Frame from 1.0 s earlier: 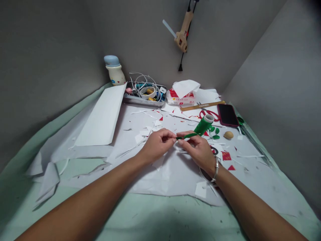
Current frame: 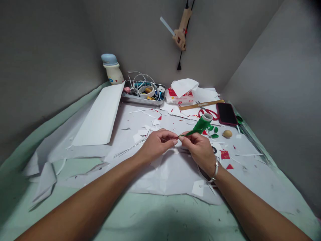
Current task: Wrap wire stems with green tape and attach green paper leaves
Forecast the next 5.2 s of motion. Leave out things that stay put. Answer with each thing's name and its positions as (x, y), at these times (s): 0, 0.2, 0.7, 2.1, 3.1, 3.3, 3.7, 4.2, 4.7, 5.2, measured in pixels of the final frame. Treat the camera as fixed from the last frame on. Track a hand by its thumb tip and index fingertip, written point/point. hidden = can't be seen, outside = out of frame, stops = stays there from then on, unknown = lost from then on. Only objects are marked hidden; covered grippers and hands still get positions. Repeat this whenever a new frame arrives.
wire stem with green paper leaves: (186, 135) (185, 136) (180, 132) (176, 137) (173, 132) (184, 152) (177, 129) (187, 147) (183, 151) (175, 133)
left hand: (177, 142)/(178, 139) (177, 141)/(178, 140) (172, 137)/(173, 139) (167, 141)/(170, 142) (166, 137)/(167, 138) (172, 151)/(176, 153) (169, 135)/(169, 136) (177, 148)/(179, 148) (171, 150)/(176, 153) (166, 137)/(168, 138)
right hand: (180, 137)/(180, 140) (179, 137)/(181, 142) (176, 141)/(174, 143) (178, 143)/(175, 144) (176, 148)/(173, 149) (184, 137)/(181, 140) (177, 147)/(173, 148) (182, 138)/(179, 141) (183, 139)/(180, 141) (176, 148)/(173, 149)

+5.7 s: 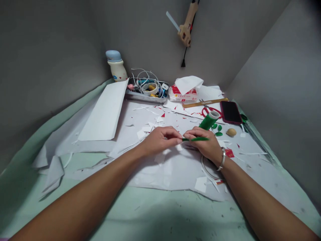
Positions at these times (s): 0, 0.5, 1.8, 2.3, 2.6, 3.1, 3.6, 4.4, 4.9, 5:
wire stem with green paper leaves: (191, 139) (187, 150) (177, 128) (188, 132) (179, 130) (187, 130) (188, 147) (181, 135) (185, 127) (180, 127)
left hand: (181, 142)/(182, 142) (176, 148)/(181, 151) (169, 133)/(172, 134) (180, 136)/(180, 137) (170, 134)/(173, 136) (179, 134)/(178, 136) (177, 145)/(181, 148) (172, 137)/(174, 139) (177, 132)/(177, 133) (172, 132)/(173, 133)
right hand: (185, 136)/(183, 138) (187, 136)/(184, 138) (179, 146)/(177, 147) (184, 138)/(181, 140) (181, 143)/(178, 144) (183, 140)/(179, 142) (189, 132)/(187, 133) (183, 142)/(179, 142) (182, 141)/(179, 142) (180, 145)/(177, 146)

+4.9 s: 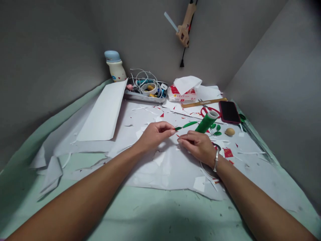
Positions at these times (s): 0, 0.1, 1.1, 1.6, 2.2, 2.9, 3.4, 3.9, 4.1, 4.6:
wire stem with green paper leaves: (184, 127) (178, 127) (180, 141) (180, 126) (189, 136) (189, 146) (180, 140) (183, 126) (180, 133) (186, 131)
left hand: (176, 131)/(175, 133) (170, 132)/(172, 133) (171, 140)/(175, 142) (172, 130)/(172, 131) (179, 138)/(181, 138) (180, 143)/(182, 145) (172, 139)/(176, 141) (174, 130)/(174, 132) (170, 134)/(173, 136) (177, 134)/(177, 136)
right hand: (181, 141)/(177, 142) (178, 145)/(175, 146) (184, 137)/(180, 138) (178, 144)/(175, 146) (186, 133)/(184, 135) (187, 132)/(185, 134) (183, 139)/(180, 140) (180, 142)/(177, 144) (179, 143)/(177, 144) (182, 139)/(179, 140)

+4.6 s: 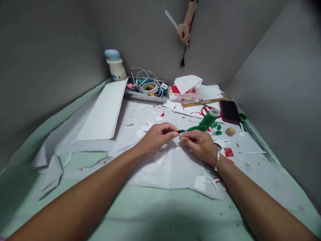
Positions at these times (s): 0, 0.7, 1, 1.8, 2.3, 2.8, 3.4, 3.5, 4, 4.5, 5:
wire stem with green paper leaves: (187, 131) (190, 137) (180, 128) (183, 125) (176, 119) (174, 117) (181, 125) (181, 125) (178, 125) (183, 141) (180, 122)
left hand: (178, 133)/(178, 135) (181, 138)/(182, 139) (171, 131)/(173, 133) (175, 130)/(174, 131) (171, 125)/(170, 128) (168, 124)/(168, 126) (172, 131)/(173, 131) (172, 130)/(172, 131) (170, 128)/(171, 129) (171, 138)/(176, 139) (171, 125)/(173, 128)
right hand: (183, 138)/(180, 140) (187, 133)/(184, 134) (179, 143)/(176, 144) (180, 142)/(177, 145) (194, 123)/(190, 122) (216, 110)/(210, 117) (175, 130)/(173, 135) (176, 131)/(175, 135) (177, 138)/(174, 139) (181, 126)/(179, 128) (179, 132)/(176, 134)

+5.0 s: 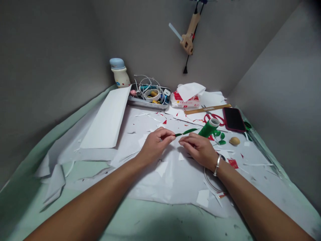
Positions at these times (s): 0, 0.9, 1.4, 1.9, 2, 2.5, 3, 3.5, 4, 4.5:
wire stem with green paper leaves: (183, 133) (184, 135) (190, 157) (181, 138) (179, 144) (183, 135) (192, 154) (180, 146) (183, 135) (191, 156)
left hand: (174, 137)/(176, 138) (175, 138)/(176, 140) (179, 154)/(184, 157) (171, 140)/(174, 142) (173, 145)/(176, 146) (173, 137)/(174, 139) (181, 151)/(185, 152) (174, 146)/(178, 147) (174, 138)/(175, 140) (181, 152)/(185, 154)
right hand: (182, 143)/(179, 144) (184, 145)/(180, 147) (189, 140)/(186, 142) (180, 151)/(177, 151) (184, 148)/(180, 148) (181, 151)/(178, 153) (189, 139)/(186, 141) (185, 147)/(181, 147) (180, 151)/(177, 153) (188, 140)/(186, 143)

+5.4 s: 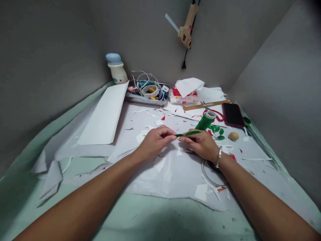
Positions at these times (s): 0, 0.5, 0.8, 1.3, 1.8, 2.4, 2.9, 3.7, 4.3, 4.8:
wire stem with green paper leaves: (185, 135) (187, 151) (183, 130) (187, 152) (178, 134) (179, 127) (189, 153) (190, 151) (185, 149) (179, 130)
left hand: (175, 137)/(176, 139) (176, 148)/(180, 150) (174, 134)/(174, 136) (177, 149)/(181, 152) (169, 137)/(171, 138) (170, 132)/(171, 134) (179, 151)/(183, 153) (179, 148)/(182, 151) (174, 146)/(178, 148) (170, 134)/(171, 135)
right hand: (183, 139)/(180, 141) (185, 137)/(182, 139) (180, 143)/(176, 146) (185, 136)/(183, 139) (177, 148)/(174, 148) (177, 147)/(174, 149) (185, 136)/(183, 139) (186, 136)/(184, 138) (184, 139)/(182, 141) (176, 148)/(174, 149)

